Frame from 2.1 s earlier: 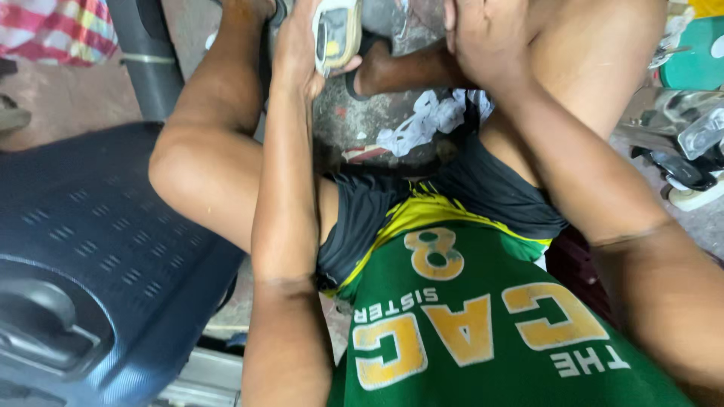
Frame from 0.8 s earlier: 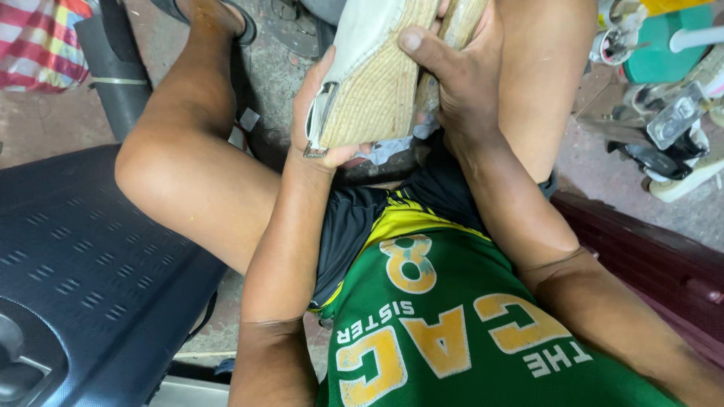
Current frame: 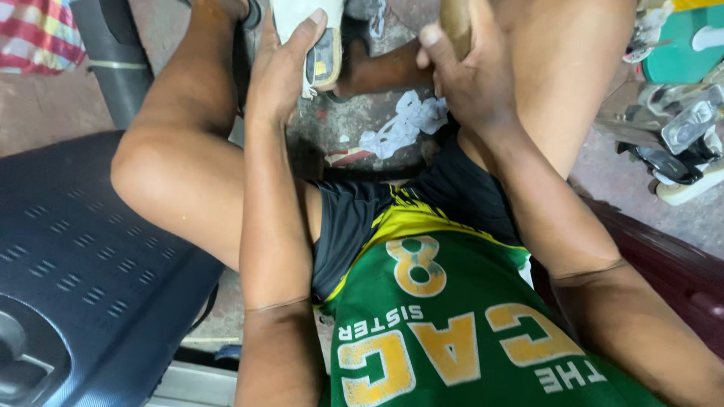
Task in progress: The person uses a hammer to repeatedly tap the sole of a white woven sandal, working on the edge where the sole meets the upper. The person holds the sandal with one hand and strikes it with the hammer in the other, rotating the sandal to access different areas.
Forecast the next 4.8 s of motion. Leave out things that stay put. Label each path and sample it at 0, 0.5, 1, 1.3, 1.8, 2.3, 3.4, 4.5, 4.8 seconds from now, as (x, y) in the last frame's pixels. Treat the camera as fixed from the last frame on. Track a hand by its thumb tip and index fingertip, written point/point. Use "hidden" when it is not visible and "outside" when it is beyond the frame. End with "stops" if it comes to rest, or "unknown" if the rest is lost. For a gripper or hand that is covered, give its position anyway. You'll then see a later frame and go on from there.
white wedge sandal with woven sole: (308, 25) (307, 34) (316, 31) (333, 41) (389, 37) (420, 51) (371, 40) (349, 9) (349, 19)
hammer with wooden handle: (456, 17) (451, 13) (478, 27) (514, 0) outside outside outside outside (408, 2)
left hand: (314, 17)/outside (320, 26)/(314, 5) (289, 31)/(321, 37) (284, 80)/(326, 71) (353, 124)/(334, 36) (401, 121)/(315, 17) (355, 85)/(290, 19) (312, 25)/(318, 26) (332, 37)/(311, 9)
right hand: (435, 23)/(441, 19) (416, 22)/(420, 23) outside/(467, 26) outside/(465, 11) outside outside (458, 1)/outside (425, 18)/(428, 17) (405, 31)/(411, 14)

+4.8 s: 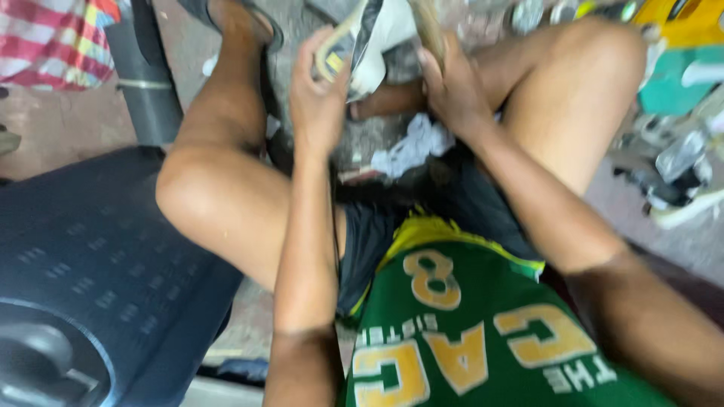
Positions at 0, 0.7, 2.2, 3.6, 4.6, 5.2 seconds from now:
white wedge sandal with woven sole: (371, 40) (382, 47) (371, 34) (446, 197) (511, 251) (525, 290)
hammer with wooden handle: (428, 25) (445, 48) (434, 11) (598, 130) (615, 178) (605, 224)
left hand: (354, 56)/(334, 29) (366, 49)/(358, 28) (339, 54)/(329, 40) (423, 276)/(375, 224) (503, 246)/(484, 204) (536, 285)/(514, 277)
right hand: (424, 53)/(430, 37) (434, 71)/(445, 56) (417, 43)/(419, 46) (532, 163)/(553, 139) (538, 226)/(577, 198) (552, 267)/(572, 223)

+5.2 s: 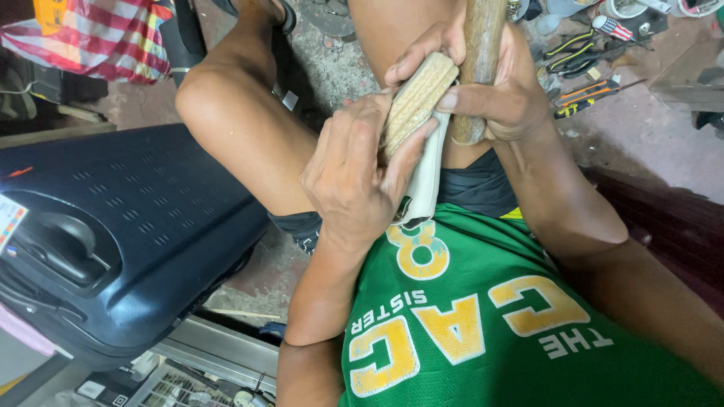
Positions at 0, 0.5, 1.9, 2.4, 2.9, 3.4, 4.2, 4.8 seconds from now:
white wedge sandal with woven sole: (419, 127) (429, 146) outside outside outside outside outside outside
hammer with wooden handle: (483, 40) (503, 51) hidden hidden outside outside outside outside
left hand: (432, 122)/(387, 95) (398, 143)/(385, 103) (271, 12)/outside outside outside outside outside outside
right hand: (441, 97)/(459, 52) (457, 87)/(470, 43) unknown

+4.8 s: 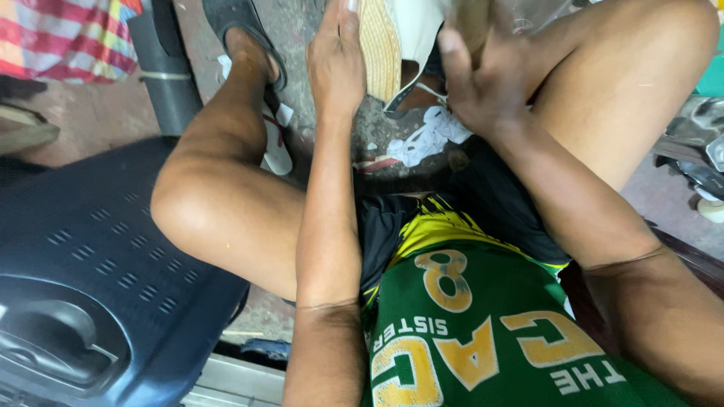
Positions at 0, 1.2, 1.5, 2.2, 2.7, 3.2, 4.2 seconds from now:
white wedge sandal with woven sole: (396, 34) (521, 176) (518, 219) (526, 221) (509, 204) (445, 214) (459, 204)
hammer with wooden handle: (473, 20) (707, 116) (701, 149) (671, 147) (673, 154) (615, 156) (596, 154)
left hand: (345, 13)/outside (448, 157)/(457, 120) (454, 204)/(462, 159) (523, 221)/(499, 175) (485, 198)/(465, 157) (445, 174)/(474, 152) (430, 182)/(436, 149)
right hand: (440, 44)/(460, 62) (584, 137)/(664, 112) (576, 183)/(658, 146) (563, 186)/(629, 152) (571, 193)/(624, 160) (532, 198)/(578, 167) (532, 180)/(529, 139)

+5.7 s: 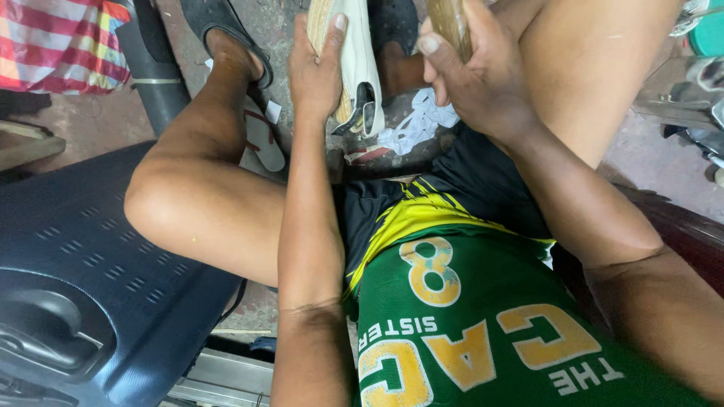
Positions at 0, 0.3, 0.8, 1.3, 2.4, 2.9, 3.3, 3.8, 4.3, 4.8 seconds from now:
white wedge sandal with woven sole: (351, 51) (350, 44) (353, 42) (346, 41) (381, 68) (416, 127) (440, 137) (436, 127) (412, 121) (420, 110)
hammer with wooden handle: (449, 23) (521, 0) (433, 3) hidden (505, 15) (525, 41) (596, 48) (583, 49) (531, 70) (531, 70)
left hand: (339, 18)/(328, 16) (335, 13)/(320, 0) (331, 9)/outside (325, 8)/(328, 1) (381, 49)/(346, 29) (432, 118)/(388, 85) (412, 176)/(372, 102) (376, 166)/(342, 118) (374, 169)/(311, 80) (401, 178)/(320, 87)
right hand: (426, 34)/(430, 32) outside/(446, 33) outside/(399, 15) outside outside (464, 69)/(500, 31) (522, 72)/(568, 42) (548, 47)/(571, 25) (542, 21)/(544, 30) (542, 21)/(544, 32)

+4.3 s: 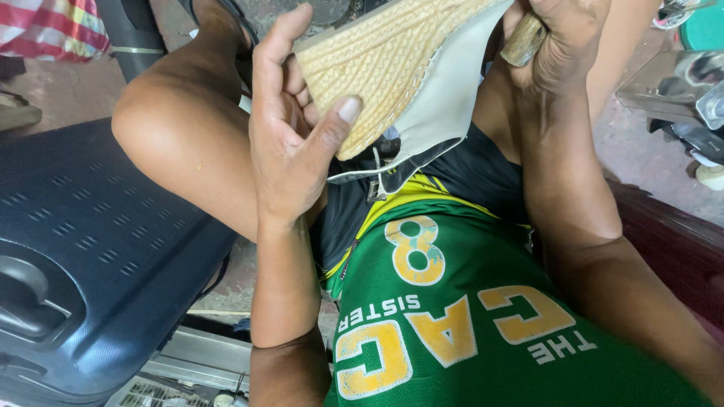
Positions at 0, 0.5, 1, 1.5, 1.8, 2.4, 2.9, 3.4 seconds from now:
white wedge sandal with woven sole: (402, 77) (411, 67) (414, 57) (413, 52) (405, 58) (385, 45) outside outside
hammer with wooden handle: (525, 38) (525, 38) (538, 23) (524, 35) (516, 36) (501, 27) outside outside
left hand: (358, 110)/(297, 11) (387, 131)/(305, 15) (384, 126)/(311, 17) (386, 96)/outside (383, 98)/(308, 2) (343, 46)/(295, 1) outside outside
right hand: outside outside outside outside outside/(527, 9) outside outside/(459, 5) outside

